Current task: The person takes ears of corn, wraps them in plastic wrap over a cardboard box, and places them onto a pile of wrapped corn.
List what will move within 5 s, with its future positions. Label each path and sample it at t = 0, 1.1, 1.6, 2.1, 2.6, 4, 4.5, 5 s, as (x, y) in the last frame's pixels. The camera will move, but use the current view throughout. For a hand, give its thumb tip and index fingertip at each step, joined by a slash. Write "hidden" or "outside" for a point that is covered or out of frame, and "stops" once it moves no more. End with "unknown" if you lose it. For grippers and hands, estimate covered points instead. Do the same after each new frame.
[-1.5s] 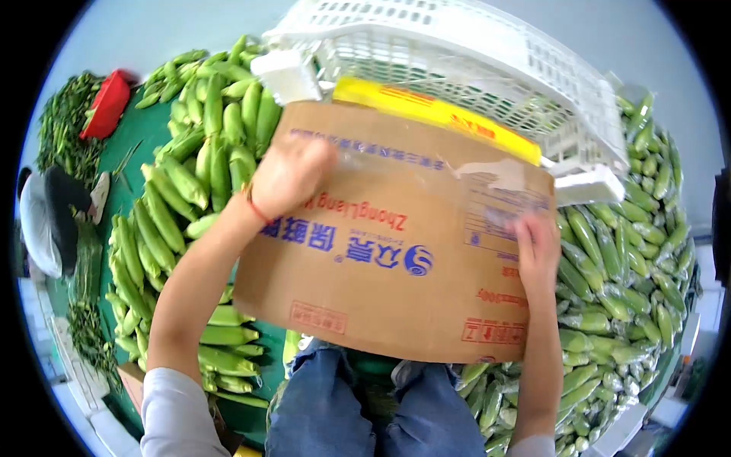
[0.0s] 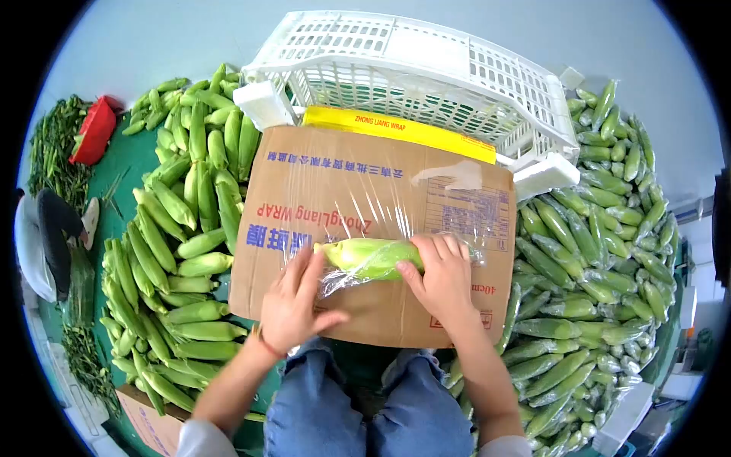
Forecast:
ear of corn in green husk: (375, 256) (376, 230) (416, 332) (394, 301) (541, 386) hidden hidden hidden
ear of corn in green husk: (206, 265) (206, 265) (206, 265) (206, 265) (206, 265) hidden (326, 307) (381, 277)
left hand: (342, 302)/(330, 262) (379, 193)/(389, 150) (394, 268)/(414, 238) (318, 236)/(333, 226) (398, 339)/(419, 310) unknown
right hand: (401, 265)/(418, 246) (382, 257)/(390, 219) (436, 306)/(390, 333) (452, 331)/(476, 269) (553, 334)/(555, 327) unknown

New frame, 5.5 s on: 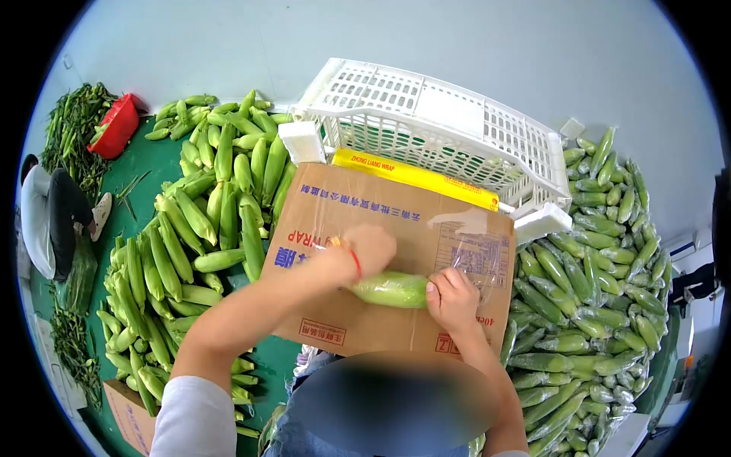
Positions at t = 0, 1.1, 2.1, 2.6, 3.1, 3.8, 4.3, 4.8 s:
ear of corn in green husk: (388, 289) (365, 376) (414, 311) (532, 344) hidden hidden hidden hidden
ear of corn in green husk: (251, 242) (251, 242) (251, 242) (251, 242) (251, 242) (251, 242) (249, 234) (398, 318)
left hand: (381, 253)/(378, 253) (396, 231)/(406, 198) (325, 263)/(338, 274) (455, 386)/(450, 324) (349, 314)/(352, 277) (294, 328)/(296, 323) (268, 259)/(245, 251) (342, 324)/(369, 296)
right hand: (428, 284)/(434, 283) (399, 394)/(398, 354) (457, 329)/(467, 306) (518, 353)/(511, 323) (570, 398)/(580, 390) (478, 342)/(477, 341) (464, 361)/(463, 359) (457, 363)/(460, 360)

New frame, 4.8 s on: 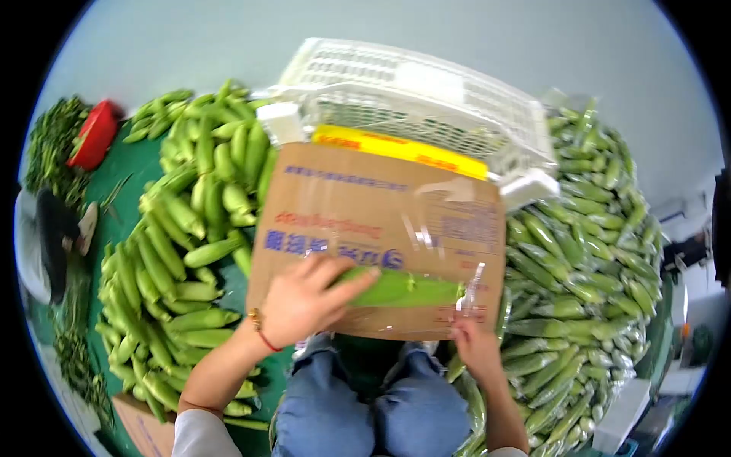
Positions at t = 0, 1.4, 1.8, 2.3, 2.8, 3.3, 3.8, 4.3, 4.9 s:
ear of corn in green husk: (394, 289) (404, 237) (391, 363) (475, 303) (475, 305) (568, 331) hidden hidden hidden
left hand: (337, 301)/(362, 269) (379, 207)/(378, 168) (382, 208)/(386, 176) (407, 235)/(405, 198) (365, 232)/(378, 242) (498, 362)/(517, 315) (372, 291)/(385, 254) (307, 242)/(310, 235) (256, 294)/(243, 286)
right hand: (456, 333)/(459, 329) (379, 266)/(386, 234) (391, 372)/(391, 334) (426, 279)/(390, 332) (492, 331)/(525, 302) (546, 329)/(540, 304) (541, 340)/(540, 325) (470, 269)/(470, 267) (465, 330)/(464, 331)

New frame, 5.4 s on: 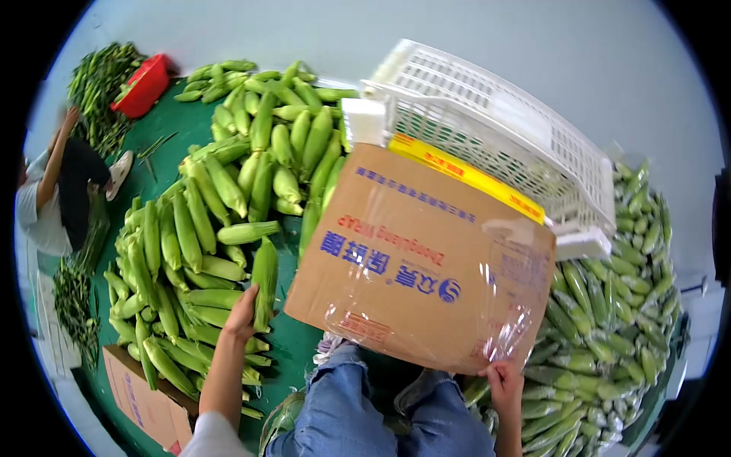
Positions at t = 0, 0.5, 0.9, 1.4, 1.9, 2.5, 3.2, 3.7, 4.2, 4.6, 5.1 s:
ear of corn in green husk: (265, 283) (470, 322) (439, 289) (440, 338) (432, 268) (473, 330) (485, 353) (558, 415) hidden hidden hidden
ear of corn in green husk: (200, 217) (200, 217) (200, 217) (200, 217) (200, 217) (200, 217) (200, 217) (200, 217) (200, 217) (200, 217) (221, 218)
left hand: (259, 285)/(268, 282) (430, 328)/(464, 312) (377, 303)/(382, 293) (436, 344)/(436, 296) (440, 224)/(451, 185) (477, 261)/(484, 217) (416, 339)/(414, 317) (456, 363)/(488, 339) (406, 200)/(408, 196) (296, 342)/(293, 334) (232, 245)/(219, 230)
right hand: (490, 369)/(489, 370) (509, 373)/(509, 368) (472, 288)/(486, 282) (452, 313)/(463, 316) (439, 293)/(453, 262) (489, 311)/(438, 335) (594, 335)/(586, 300) (586, 425)/(585, 412) (521, 264)/(523, 261) (486, 375)/(485, 378) (487, 371)/(486, 371)

